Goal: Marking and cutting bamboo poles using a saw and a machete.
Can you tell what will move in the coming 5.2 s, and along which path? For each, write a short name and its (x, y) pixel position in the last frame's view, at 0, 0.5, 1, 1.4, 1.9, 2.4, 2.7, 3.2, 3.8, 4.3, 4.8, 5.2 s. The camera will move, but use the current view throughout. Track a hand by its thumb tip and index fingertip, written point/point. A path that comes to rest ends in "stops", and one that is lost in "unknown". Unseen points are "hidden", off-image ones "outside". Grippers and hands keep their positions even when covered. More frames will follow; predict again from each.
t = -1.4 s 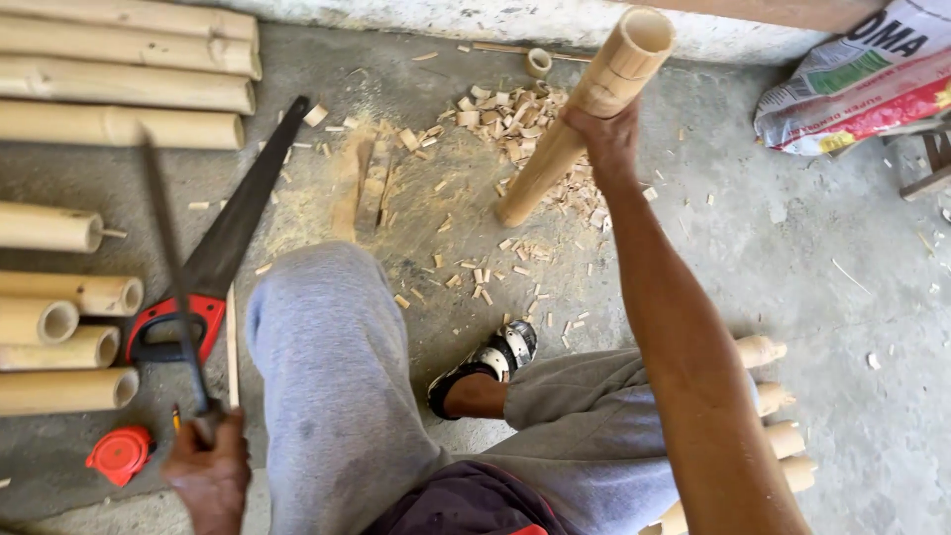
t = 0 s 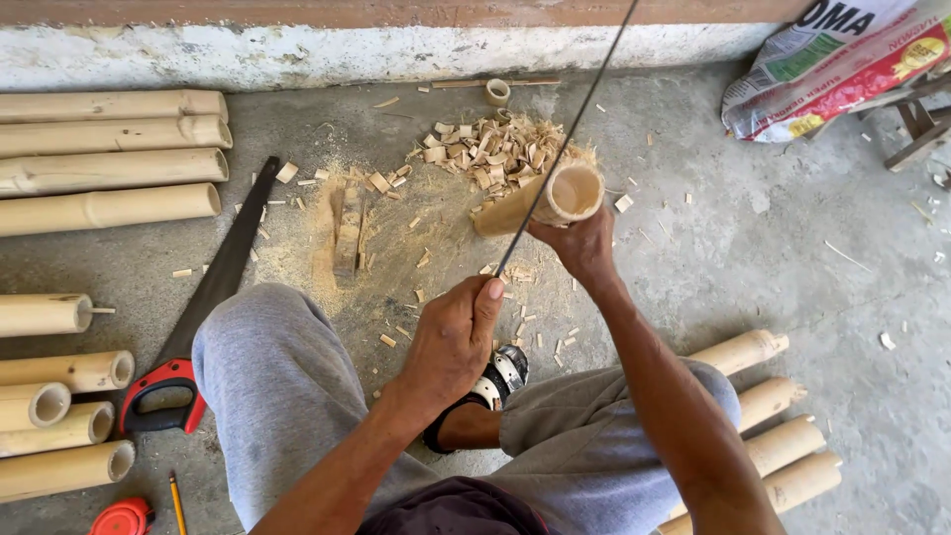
long machete with wooden handle: (553, 171) (571, 183) (550, 196) (539, 205) (572, 184) (562, 198) (558, 203) (579, 184) (554, 196) (569, 198) (564, 198) (561, 201)
left hand: (499, 285)/(499, 291) (512, 284)/(511, 293) (512, 276)/(500, 308) (501, 281)/(490, 299) (517, 288)/(509, 285) (508, 289)/(503, 303) (511, 290)/(504, 303) (521, 285)/(518, 293) (504, 288)/(500, 301) (517, 286)/(510, 298) (520, 277)/(504, 299) (521, 280)/(505, 304)
right hand: (526, 221)/(555, 183) (519, 232)/(548, 195) stops

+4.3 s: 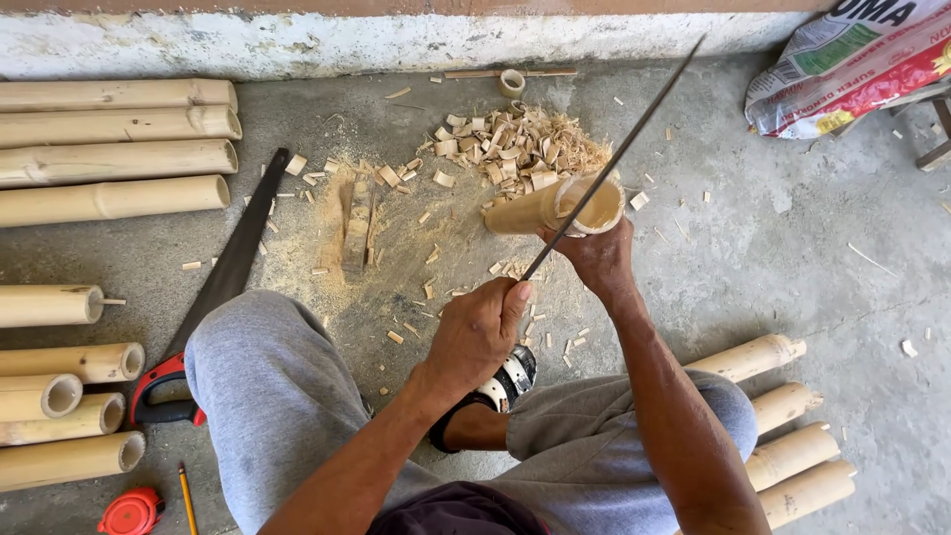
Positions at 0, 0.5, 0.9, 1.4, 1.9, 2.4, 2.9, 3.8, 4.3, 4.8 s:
long machete with wooden handle: (584, 201) (579, 201) (576, 204) (574, 199) (578, 188) (579, 205) (518, 214) (523, 204) (535, 204) (542, 210)
bamboo pole with pencil marks: (551, 208) (550, 209) (550, 207) (547, 205) (546, 205) (547, 212) (570, 206) stops
left hand: (528, 292)/(521, 304) (531, 284)/(515, 304) (533, 285)/(515, 310) (532, 283)/(513, 308) (524, 285)/(505, 307) (537, 288)/(513, 307) (506, 284)/(521, 309) (508, 298)/(524, 326) (515, 291)/(531, 316) (518, 287)/(530, 316)
right hand: (539, 234)/(564, 201) (539, 232)/(566, 197) (538, 231)/(564, 200) (554, 229)/(571, 198) (579, 38)/outside (584, 237)/(591, 198) (574, 226)/(600, 182) (579, 216)/(601, 189) stops

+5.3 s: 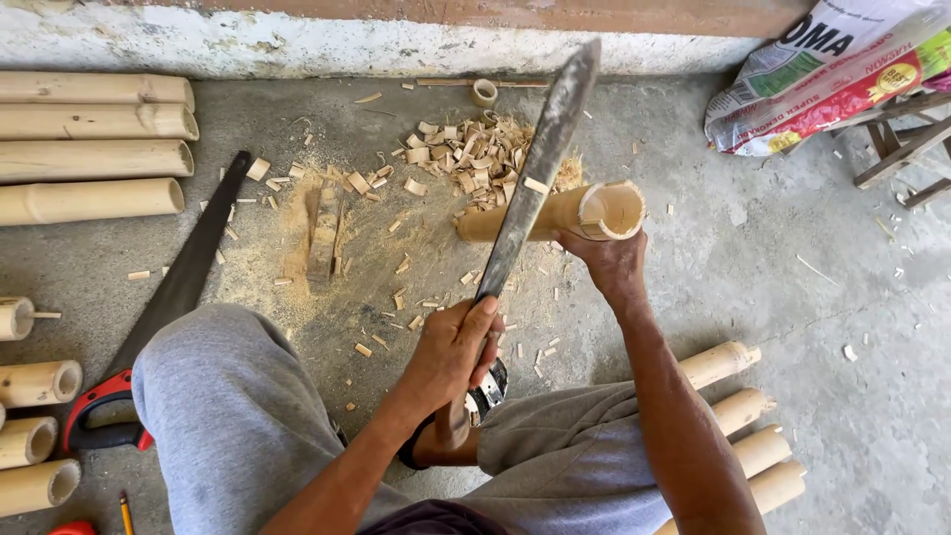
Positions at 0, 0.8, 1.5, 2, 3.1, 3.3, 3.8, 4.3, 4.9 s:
long machete with wooden handle: (516, 227) (498, 252) (488, 252) (531, 220) (572, 207) (573, 206) (554, 198) (466, 247) (489, 235)
bamboo pole with pencil marks: (553, 217) (543, 218) (545, 204) (529, 220) (530, 227) (531, 233) (525, 215) (545, 212) (547, 198)
left hand: (491, 306)/(502, 339) (477, 344)/(475, 373) (469, 341)/(467, 353) (495, 302)/(487, 314) (519, 291)/(504, 312) (520, 294)/(504, 318) (512, 290)/(491, 315) (438, 292)/(462, 330) (454, 311)/(462, 338)
right hand: (554, 235)/(587, 202) (541, 249)/(574, 198) (568, 223)/(596, 185) (513, 244)/(544, 204) (510, 257)/(540, 220) (513, 254)/(551, 209) (510, 248)/(555, 203) (543, 245)/(577, 190) (562, 204)/(613, 166)

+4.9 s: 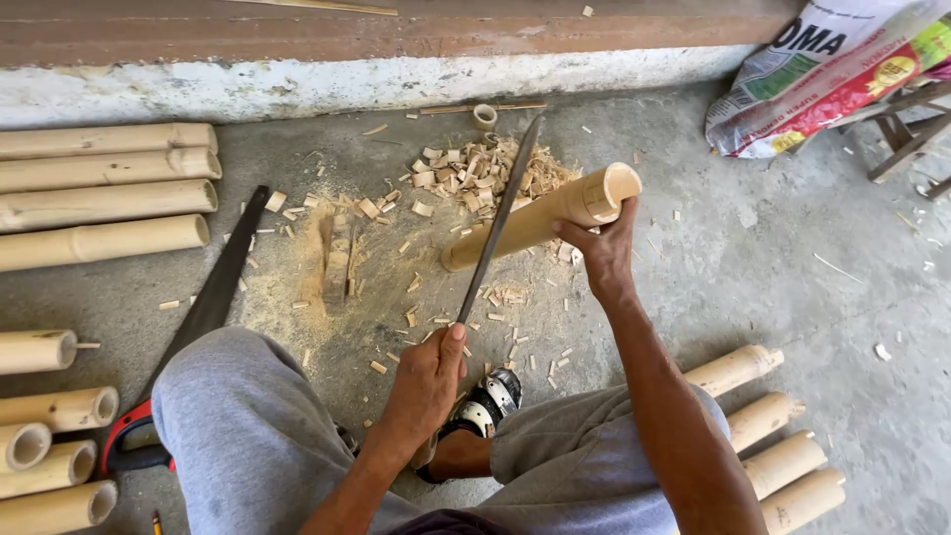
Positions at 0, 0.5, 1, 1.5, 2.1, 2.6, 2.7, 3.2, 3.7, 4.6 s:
long machete with wooden handle: (486, 257) (552, 220) (566, 202) (513, 240) (518, 235) (517, 248) (517, 244) (530, 238) (529, 236) (523, 241)
bamboo pole with pencil marks: (539, 220) (528, 234) (523, 238) (515, 241) stops
left hand: (456, 330)/(467, 356) (506, 310)/(498, 333) (514, 308)/(508, 316) (483, 310)/(475, 335) (484, 314)/(474, 340) (489, 321)/(474, 344) (487, 322)/(471, 349) (495, 319)/(480, 341) (495, 316)/(478, 340) (490, 319)/(471, 343)
right hand: (556, 224)/(603, 186) (521, 249)/(565, 202) (511, 256)/(553, 212) (506, 260)/(549, 217) (507, 262)/(545, 217) (506, 263)/(545, 217) (506, 263)/(545, 217) (504, 263)/(546, 215) (630, 164)/(645, 124) (528, 92)/(530, 36)

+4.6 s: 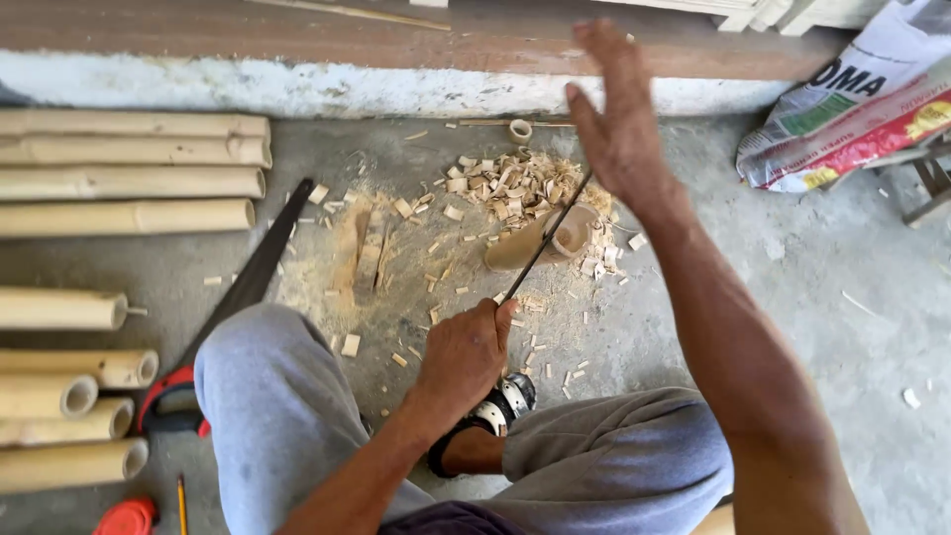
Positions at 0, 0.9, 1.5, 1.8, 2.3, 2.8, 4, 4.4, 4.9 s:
long machete with wooden handle: (550, 235) (526, 272) (543, 278) (527, 263) (533, 282) (525, 291) (519, 266) (527, 278) (562, 236)
left hand: (514, 308)/(495, 332) (507, 320)/(518, 348) (518, 326)/(524, 358) (508, 319)/(519, 345) (511, 327)/(513, 362) (507, 335)/(509, 373) (507, 319)/(514, 354) (511, 322)/(514, 359) (521, 301)/(513, 324)
right hand: (563, 92)/(569, 38) (553, 254)/(597, 207) (560, 248)/(601, 209) (560, 248)/(604, 207) (559, 245)/(602, 205) (558, 245)/(600, 203) (544, 261)/(587, 217) (542, 263)/(582, 220) (536, 267)/(579, 226)

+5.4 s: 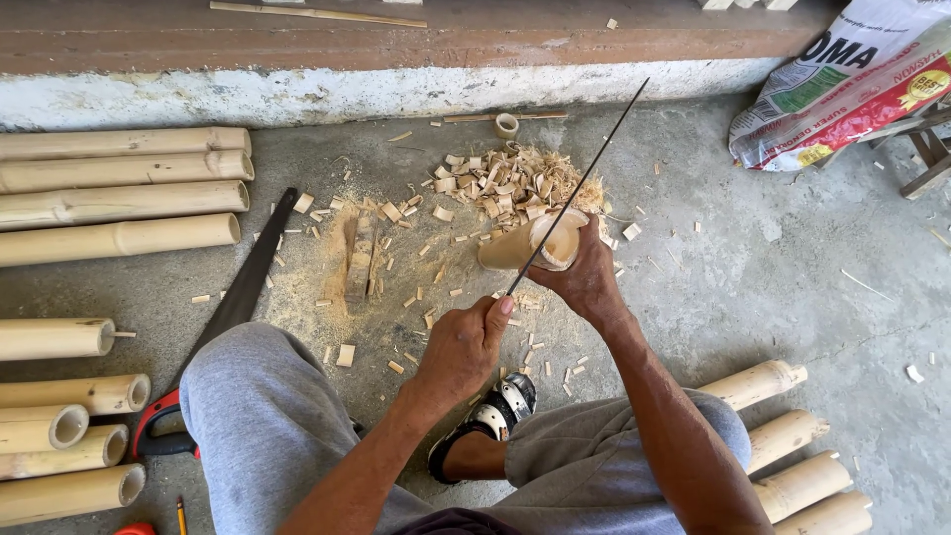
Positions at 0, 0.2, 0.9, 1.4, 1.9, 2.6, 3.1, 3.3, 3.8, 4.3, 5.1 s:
long machete with wooden handle: (551, 230) (546, 238) (520, 247) (532, 256) (527, 303) (380, 302) (407, 313) (409, 312) (431, 295) (519, 216) (511, 232)
bamboo pole with pencil marks: (532, 244) (528, 245) (525, 243) (529, 248) (529, 279) (552, 222) (536, 201) (533, 193) (513, 198) (517, 216) (520, 221)
left hand: (506, 304)/(503, 326) (507, 306)/(499, 326) (492, 307)/(493, 334) (498, 318)/(494, 344) (481, 365)/(477, 388) (368, 359)/(396, 387) (393, 368)/(414, 391) (395, 366)/(416, 389) (416, 351)/(427, 377) (488, 287)/(483, 317) (488, 284)/(475, 313)
right hand: (523, 268)/(567, 222) (525, 267)/(565, 224) (520, 271)/(558, 226) (528, 271)/(566, 224) (538, 258)/(518, 261) (546, 196)/(582, 171) (524, 199)/(566, 146) (517, 200)/(559, 147) (500, 206)/(530, 161) (509, 236)/(536, 186) (509, 236)/(545, 190)

